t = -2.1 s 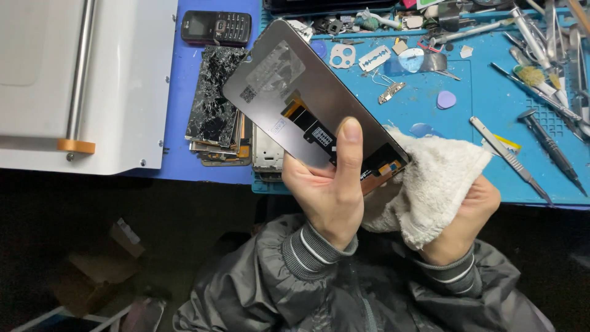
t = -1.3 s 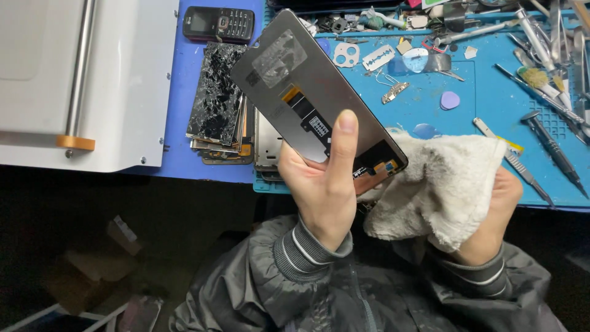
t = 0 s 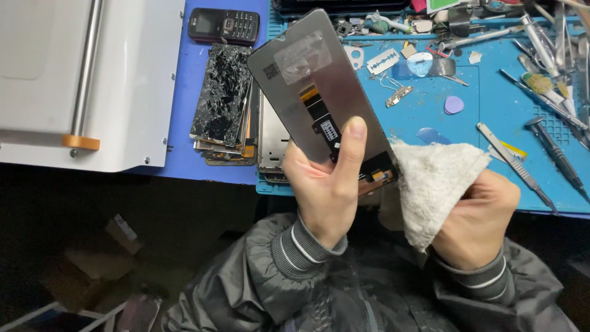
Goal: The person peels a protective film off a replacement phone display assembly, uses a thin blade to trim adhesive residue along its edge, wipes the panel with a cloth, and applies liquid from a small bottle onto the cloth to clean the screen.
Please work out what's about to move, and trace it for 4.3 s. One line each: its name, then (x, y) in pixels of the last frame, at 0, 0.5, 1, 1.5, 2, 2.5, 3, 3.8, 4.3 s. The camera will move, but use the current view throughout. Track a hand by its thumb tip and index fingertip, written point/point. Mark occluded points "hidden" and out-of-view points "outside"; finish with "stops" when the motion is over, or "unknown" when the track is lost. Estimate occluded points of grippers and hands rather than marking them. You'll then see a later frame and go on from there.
phone display assembly: (323, 106) (330, 114) (364, 136) (357, 136) (347, 152) (376, 184) (381, 190) (356, 166) (374, 187)
white cleaning cloth: (433, 189) (430, 175) (447, 158) (433, 176) (421, 185) (455, 140) (454, 143) (427, 181) (445, 134)
left hand: (364, 130)/(362, 128) (368, 138)/(366, 141) (388, 158)/(387, 158) (386, 164)/(389, 148) (363, 132)/(349, 103) (400, 170)/(387, 127) (405, 178)/(395, 134) (387, 158)/(373, 119) (394, 169)/(379, 125)
right hand: (406, 171)/(426, 148) (400, 168)/(414, 141) (410, 155)/(423, 131) (408, 165)/(421, 145) (397, 181)/(405, 154) (423, 132)/(437, 112) (427, 128)/(440, 112) (404, 165)/(421, 140) (409, 136)/(426, 114)

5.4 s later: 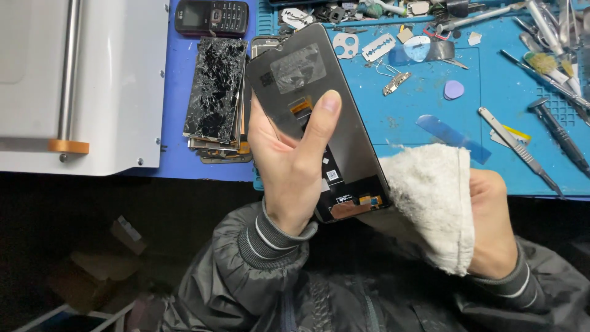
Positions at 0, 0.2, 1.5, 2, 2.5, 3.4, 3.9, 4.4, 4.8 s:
phone display assembly: (318, 124) (348, 145) (380, 140) (378, 133) (381, 131) (381, 130) (372, 140) stops
white cleaning cloth: (430, 201) (441, 187) outside outside hidden hidden hidden hidden hidden
metal scalpel: (519, 150) (519, 150) (519, 150) (514, 145) (519, 161) (503, 181) (481, 222) (467, 217) (462, 213)
left hand: (333, 103)/(311, 69) (373, 130)/(343, 93) (392, 144)/(376, 114) (399, 133)/(389, 103) (399, 129)/(383, 99) (401, 129)/(394, 112) (391, 140)/(350, 104) (392, 137)/(371, 111) (385, 132)/(371, 114)
right hand: (411, 204)/(412, 169) (411, 180)/(416, 153) outside (540, 166)/(555, 160) (587, 139)/(573, 115) (522, 194)/(539, 176) (504, 229)/(477, 210) (488, 231)/(471, 208) (492, 234)/(476, 211)

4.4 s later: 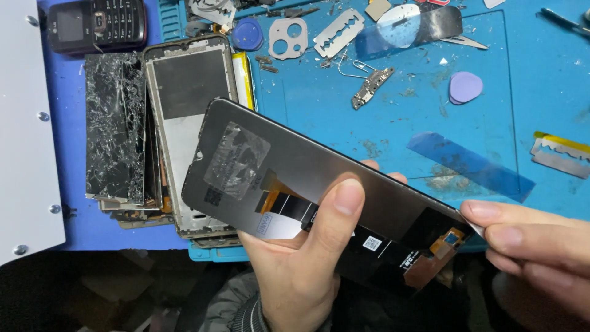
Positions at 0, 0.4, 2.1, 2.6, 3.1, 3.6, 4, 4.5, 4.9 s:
phone display assembly: (324, 198) (326, 201) (330, 201) (321, 216) (325, 212) stops
metal scalpel: (498, 247) (489, 238) (503, 188) (421, 211) (406, 213) (401, 213) (407, 208) (399, 215) (403, 213)
left hand: (355, 199)/(321, 149) (342, 193)/(322, 154) (361, 204)/(340, 177) (359, 211)/(340, 190) (357, 207)/(345, 182) (358, 208)/(337, 179) (358, 213)/(327, 182) (359, 210)/(330, 184) (359, 212)/(332, 183)
right hand: (530, 264)/(505, 236) (536, 266)/(512, 236) (538, 198)/(500, 190) (421, 256)/(448, 251) (405, 255)/(418, 245) (406, 252)/(417, 244) (406, 255)/(420, 246) stops

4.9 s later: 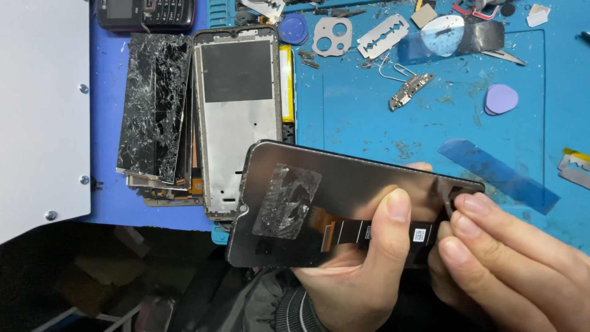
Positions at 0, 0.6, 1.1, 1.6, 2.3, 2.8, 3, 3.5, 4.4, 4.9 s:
phone display assembly: (355, 210) (356, 218) (370, 172) (386, 183) (392, 152) (391, 147) stops
white cleaning cloth: hidden hidden hidden outside outside outside hidden (145, 319) (122, 322) outside
metal scalpel: (451, 214) (475, 215) outside (536, 160) stops
left hand: (397, 210)/(374, 179) (397, 219)/(360, 178) (383, 179)/(372, 138) (425, 235)/(372, 100) (402, 184)/(355, 76) unknown
right hand: (431, 262)/(446, 251) (453, 261)/(486, 252) outside/(584, 176) outside unknown

